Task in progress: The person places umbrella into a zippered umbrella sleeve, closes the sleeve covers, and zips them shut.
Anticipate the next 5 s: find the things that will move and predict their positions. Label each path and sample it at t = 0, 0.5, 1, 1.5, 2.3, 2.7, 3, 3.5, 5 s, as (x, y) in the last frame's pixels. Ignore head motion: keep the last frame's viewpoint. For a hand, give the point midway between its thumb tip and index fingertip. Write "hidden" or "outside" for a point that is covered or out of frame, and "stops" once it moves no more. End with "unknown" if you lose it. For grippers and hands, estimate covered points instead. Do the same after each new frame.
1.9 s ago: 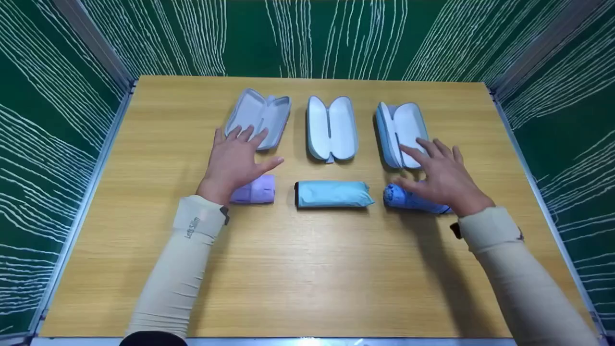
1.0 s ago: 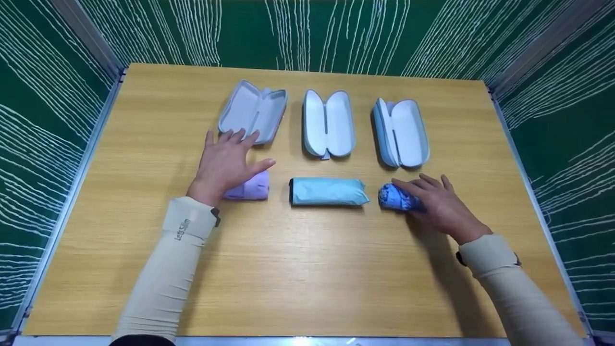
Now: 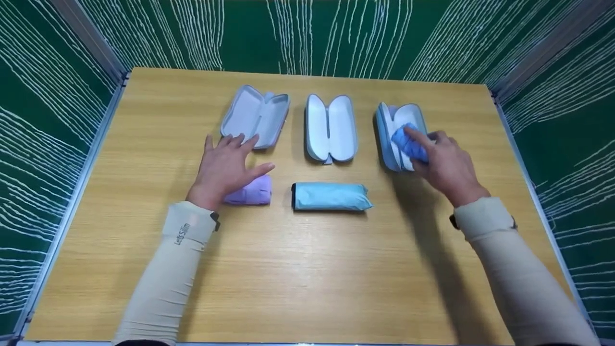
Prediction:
blue folded umbrella: (418, 149) (413, 128) (411, 121) (413, 131) (408, 134) (412, 133) (412, 133) hidden hidden
blue zippered umbrella case: (403, 136) (403, 136) (403, 136) (404, 137) (402, 137) (402, 137) (406, 137) (408, 138) (429, 134)
right hand: (420, 144) (414, 119) (414, 109) (415, 119) (404, 121) (404, 133) (414, 130) (421, 137) (431, 145)

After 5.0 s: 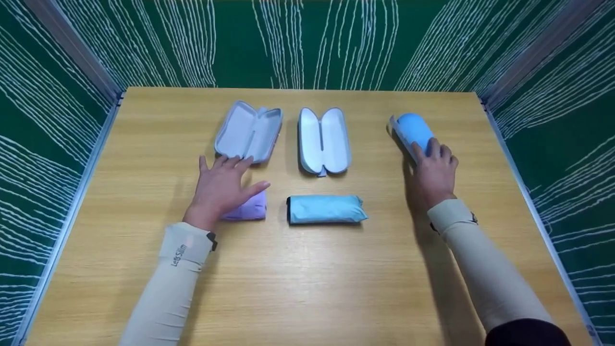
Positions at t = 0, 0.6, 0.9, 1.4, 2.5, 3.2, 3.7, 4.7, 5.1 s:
blue zippered umbrella case: (421, 143) (424, 143) (419, 144) (392, 140) (330, 163) (323, 151) (316, 147) (321, 156) (322, 166)
left hand: (272, 169) (273, 169) (275, 168) (308, 161) (336, 157) (329, 147) (323, 144) (327, 155) (328, 167)
right hand: (424, 153) (431, 151) (427, 153) (414, 157) (363, 182) (376, 171) (372, 171) (392, 161) (386, 164)

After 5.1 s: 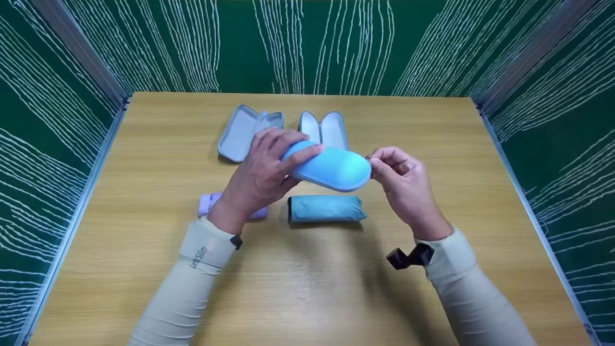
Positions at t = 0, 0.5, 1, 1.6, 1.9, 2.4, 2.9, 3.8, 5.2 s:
blue zippered umbrella case: (321, 162) (320, 158) (321, 160) (318, 148) (315, 146) (323, 150) (330, 153) (319, 146) (305, 148)
left hand: (327, 163) (331, 158) (339, 167) (337, 156) (335, 160) (336, 163) (334, 168) (323, 149) (330, 146)
right hand: (382, 160) (374, 170) (369, 167) (357, 171) (358, 170) (362, 164) (371, 154) (379, 150) (374, 155)

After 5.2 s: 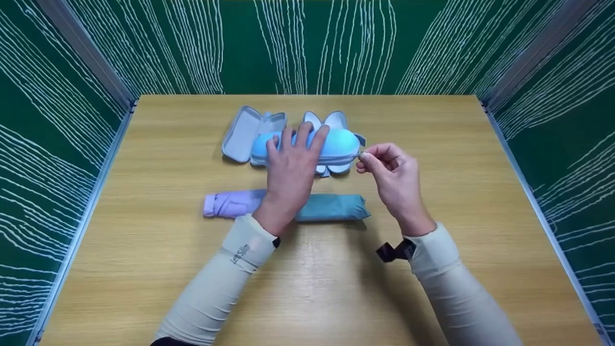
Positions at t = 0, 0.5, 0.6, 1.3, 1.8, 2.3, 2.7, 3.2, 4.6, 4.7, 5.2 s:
blue zippered umbrella case: (307, 147) (312, 150) (313, 151) (317, 158) (320, 150) (321, 152) (314, 158) (307, 155) (360, 141) (377, 139) (420, 155)
left hand: (332, 145) (332, 147) (332, 149) (337, 162) (344, 158) (343, 162) (345, 165) (343, 161) (319, 151) (314, 150) (291, 157)
right hand: (375, 153) (376, 158) (376, 159) (370, 167) (369, 164) (370, 162) (373, 158) (358, 167) (381, 153) (395, 149) (433, 156)

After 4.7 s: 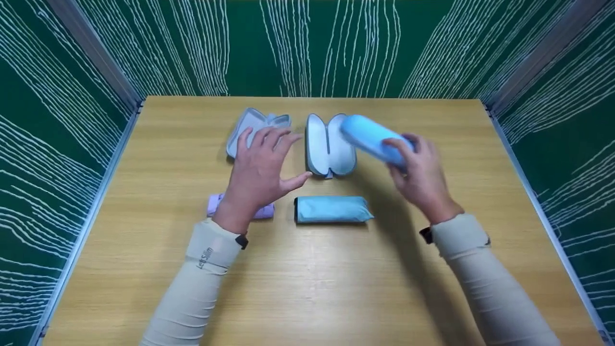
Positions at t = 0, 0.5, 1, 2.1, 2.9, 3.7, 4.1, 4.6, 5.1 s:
blue zippered umbrella case: (381, 142) (423, 158) (426, 164) stops
turquoise folded umbrella: (332, 210) (332, 210) (332, 210) (330, 207) (337, 138) (337, 128) (341, 136) (341, 142) (339, 142)
left hand: (317, 153) (295, 159) (288, 164) (285, 167) stops
right hand: (398, 153) (436, 160) (409, 164) (330, 216) (341, 149) (339, 127) (342, 133) (342, 141) (345, 150)

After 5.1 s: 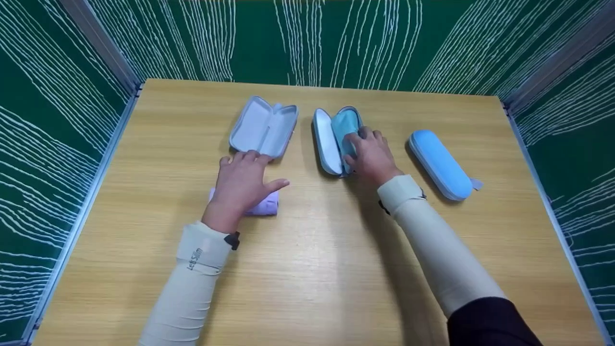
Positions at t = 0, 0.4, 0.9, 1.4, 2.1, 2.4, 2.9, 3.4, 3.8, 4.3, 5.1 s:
turquoise folded umbrella: (351, 138) (352, 138) (357, 137) (357, 137) (347, 152) (346, 152) (345, 152) (352, 144) hidden hidden hidden
turquoise zippered umbrella case: (341, 141) (341, 141) (346, 137) (347, 138) (338, 159) (338, 159) (339, 158) (345, 155) (351, 149) (354, 143) (362, 144)
right hand: (355, 146) (358, 155) (366, 148) (363, 147) (364, 162) (343, 170) (352, 159) (362, 160) (365, 158) (361, 152) (371, 151)

